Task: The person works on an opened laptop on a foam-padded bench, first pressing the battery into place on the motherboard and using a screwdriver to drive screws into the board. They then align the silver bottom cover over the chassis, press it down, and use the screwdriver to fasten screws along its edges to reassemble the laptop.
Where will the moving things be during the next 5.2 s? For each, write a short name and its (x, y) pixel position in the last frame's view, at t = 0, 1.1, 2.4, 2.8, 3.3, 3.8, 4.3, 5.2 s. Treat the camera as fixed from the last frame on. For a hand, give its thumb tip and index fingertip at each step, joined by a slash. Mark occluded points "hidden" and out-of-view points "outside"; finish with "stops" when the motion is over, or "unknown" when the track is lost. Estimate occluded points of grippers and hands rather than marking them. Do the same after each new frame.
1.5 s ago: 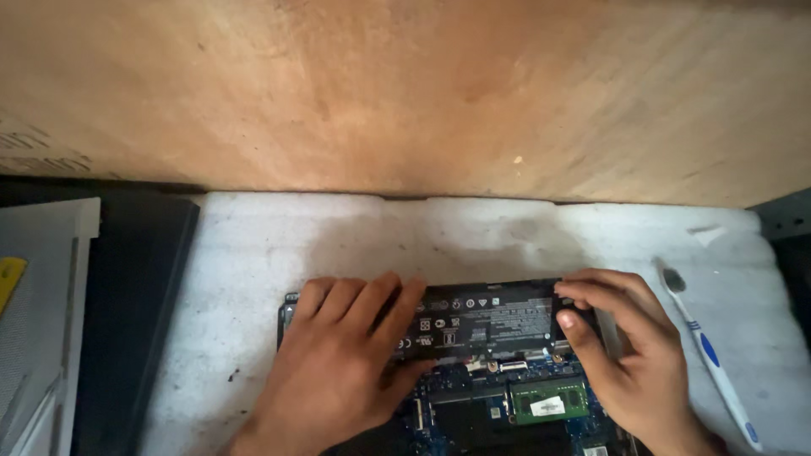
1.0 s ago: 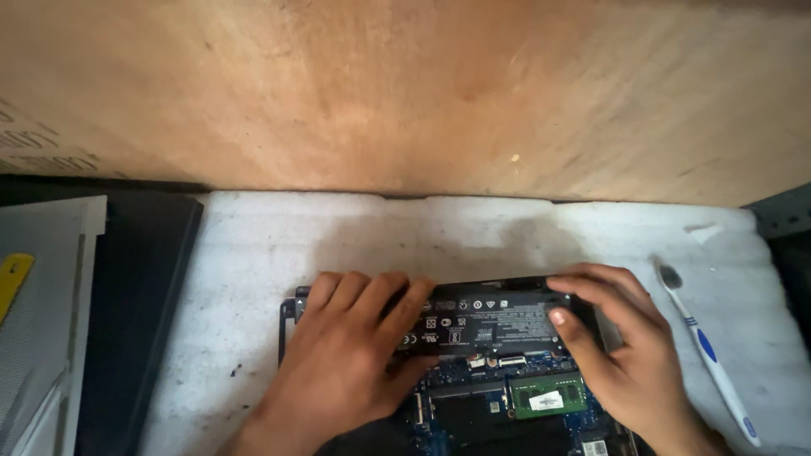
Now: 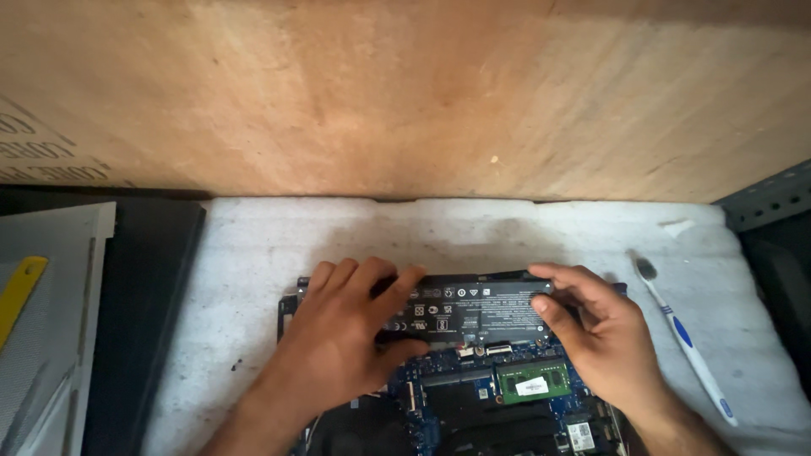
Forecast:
left hand: (416, 350)/(418, 274) (417, 350)/(417, 273) (442, 353)/(439, 289) (456, 378)/(451, 368) (445, 366)/(458, 341) (446, 385)/(455, 360) (452, 367)/(453, 347) (459, 375)/(453, 351)
right hand: (536, 308)/(532, 274) (537, 307)/(530, 278) (538, 303)/(531, 276) (538, 304)/(528, 278) (535, 304)/(527, 277) (529, 300)/(521, 274) (527, 298)/(520, 270) (502, 331)/(501, 319)

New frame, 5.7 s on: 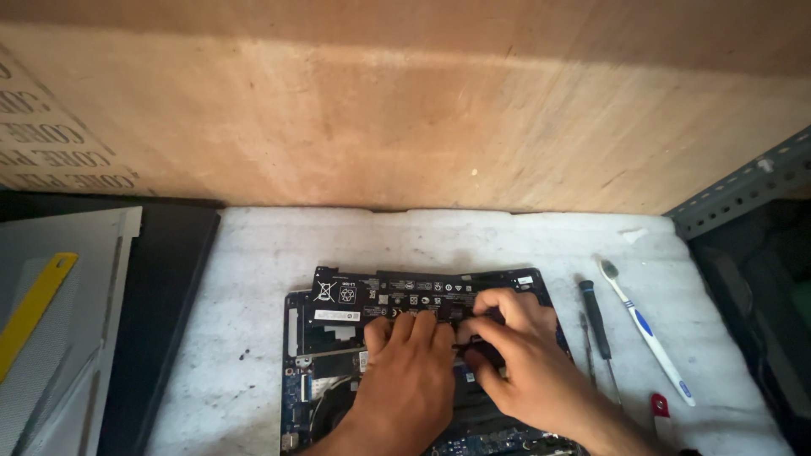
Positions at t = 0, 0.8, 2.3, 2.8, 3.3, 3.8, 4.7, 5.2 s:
left hand: (440, 367)/(444, 346) (447, 366)/(441, 344) (424, 359)/(428, 302) (393, 342)/(385, 274) (387, 344)/(382, 281) (394, 346)/(392, 271) (453, 366)/(448, 346) (464, 374)/(450, 345)
right hand: (473, 363)/(467, 340) (482, 348)/(467, 338) (472, 358)/(459, 345) (459, 346)/(459, 343) (463, 348)/(460, 344) (473, 358)/(471, 347) (473, 348)/(467, 338) (471, 356)/(470, 345)

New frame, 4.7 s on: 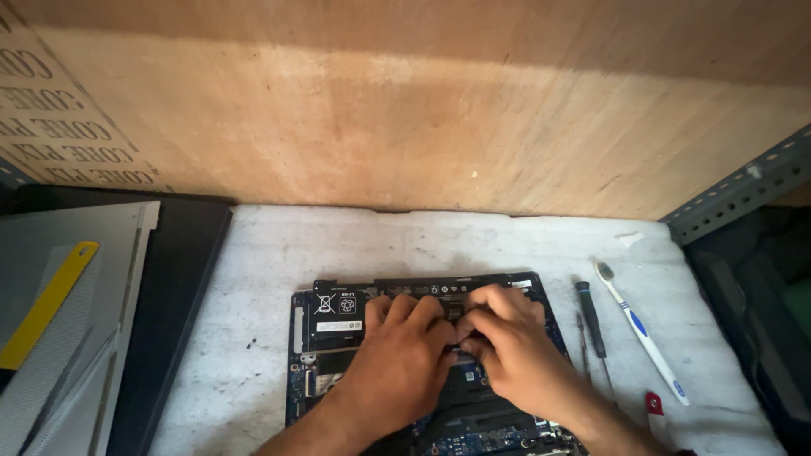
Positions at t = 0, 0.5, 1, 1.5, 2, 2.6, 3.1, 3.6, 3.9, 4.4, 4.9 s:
left hand: (452, 362)/(448, 342) (463, 370)/(450, 342) (459, 364)/(450, 331) (461, 372)/(446, 347) (463, 368)/(449, 341) (464, 370)/(451, 342) (459, 366)/(452, 338) (423, 312)/(410, 281) (335, 319)/(320, 262) (331, 341)/(339, 269) (330, 343)/(341, 266)
right hand: (472, 346)/(467, 336) (471, 354)/(470, 343) (474, 351)/(468, 342) (487, 329)/(480, 319) (525, 300)/(515, 288) (470, 362)/(473, 343) (476, 352)/(470, 337) (529, 285)/(528, 275) (541, 274)/(531, 270) (527, 297)/(506, 275) (519, 292)/(508, 274)

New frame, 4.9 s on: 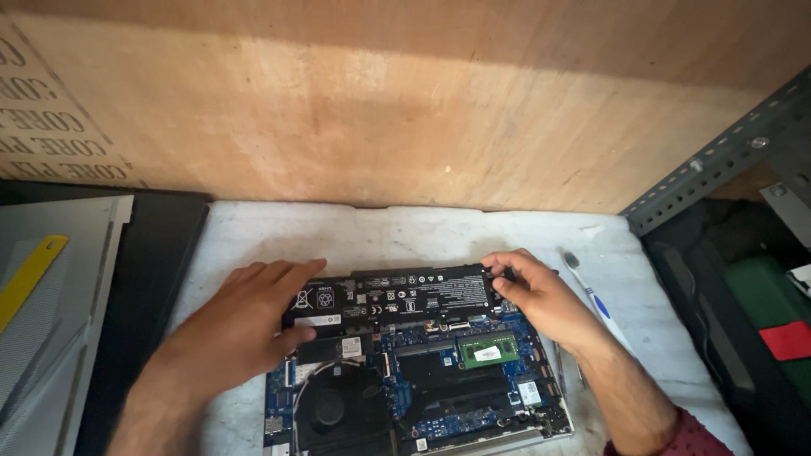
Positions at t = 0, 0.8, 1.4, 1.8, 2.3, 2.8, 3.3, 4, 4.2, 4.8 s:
black laptop battery: (395, 298) (397, 301) (395, 300) (395, 299) (402, 300) (400, 300) (408, 294) (405, 297) (408, 295) (405, 279)
left hand: (309, 335)/(320, 260) (313, 340)/(317, 269) (309, 335)/(317, 281) (316, 340)/(324, 280) (307, 315)/(320, 267) (305, 313)/(270, 303) (307, 295)/(287, 272) (305, 324)/(283, 293) (306, 329)/(286, 310) (322, 311)/(335, 262)
right hand: (493, 284)/(482, 268) (490, 291)/(484, 270) (486, 294)/(478, 268) (490, 295)/(480, 272) (495, 288)/(490, 269) (496, 293)/(502, 248) (501, 284)/(507, 250) (498, 317)/(503, 268) (506, 318)/(521, 261) (497, 305)/(487, 283)

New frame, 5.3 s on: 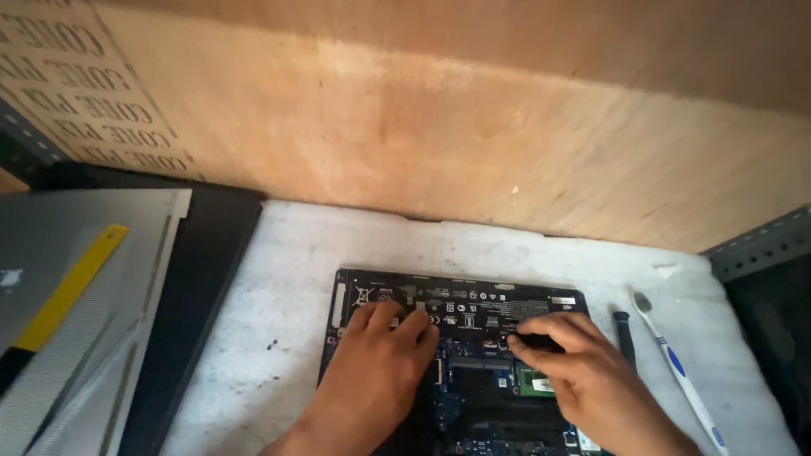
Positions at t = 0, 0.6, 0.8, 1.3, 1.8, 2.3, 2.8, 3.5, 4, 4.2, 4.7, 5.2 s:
dark screwdriver with blue cap: (631, 365) (631, 365) (631, 365) (628, 356) (626, 349) (624, 344) (628, 342) (600, 367) (571, 370) (567, 367) (551, 362) (544, 361)
tiny black screw: hidden hidden hidden hidden hidden hidden hidden (484, 366) (465, 341) (461, 339) (455, 335) (455, 328)
left hand: (411, 363)/(428, 335) (396, 372)/(426, 340) (391, 376)/(422, 338) (354, 317)/(385, 288) (267, 328)/(272, 325) (270, 316)/(272, 318) (461, 350)/(452, 352) (475, 380)/(479, 374) (448, 347)/(457, 339) (441, 345)/(454, 330) (434, 343)/(447, 331) (434, 341)/(443, 332)
right hand: (550, 378)/(507, 347) (542, 392)/(506, 356) (553, 379)/(520, 347) (600, 308)/(619, 286) (584, 303)/(600, 283) (607, 305)/(622, 285) (688, 350)/(736, 311) (659, 379)/(711, 339) (622, 386)/(674, 397) (619, 385)/(665, 399) (602, 375)/(628, 394) (567, 384)/(573, 356)

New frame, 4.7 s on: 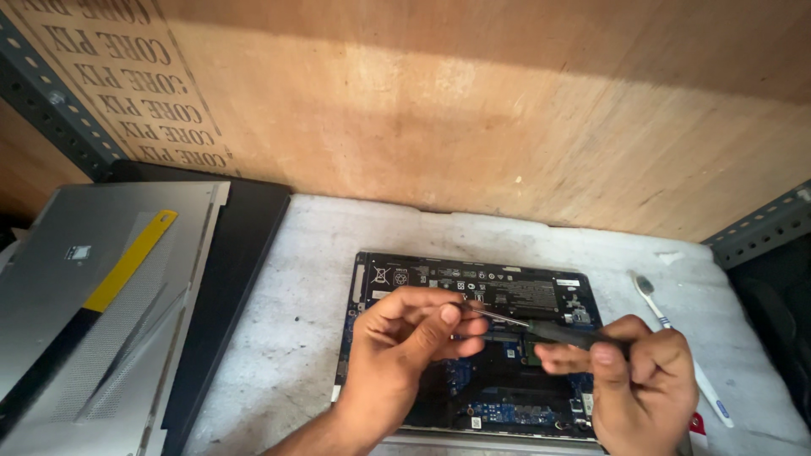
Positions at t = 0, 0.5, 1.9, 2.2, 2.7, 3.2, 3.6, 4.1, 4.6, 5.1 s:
dark screwdriver with blue cap: (555, 332) (549, 331) (642, 252) (675, 259) (635, 309) (623, 306) (618, 302) (611, 299) (604, 298) (611, 296)
tiny black screw: (465, 307) (465, 303) (570, 206) (579, 241) hidden hidden hidden hidden hidden hidden
left hand: (446, 313)/(457, 304) (446, 311)/(454, 304) (483, 361)/(486, 308) (489, 370)/(478, 308) (498, 385)/(483, 306) (495, 386)/(481, 310) (493, 385)/(480, 308) (494, 385)/(482, 309) (496, 384)/(481, 308) (498, 379)/(481, 308)
right hand: (604, 345)/(630, 364) (572, 356)/(577, 331) (674, 278)/(690, 251) (720, 264)/(751, 232) (647, 302)/(700, 260) (625, 300)/(667, 257) (618, 299)/(655, 258) (601, 311)/(633, 258) (593, 317)/(625, 264) (595, 304)/(638, 249)

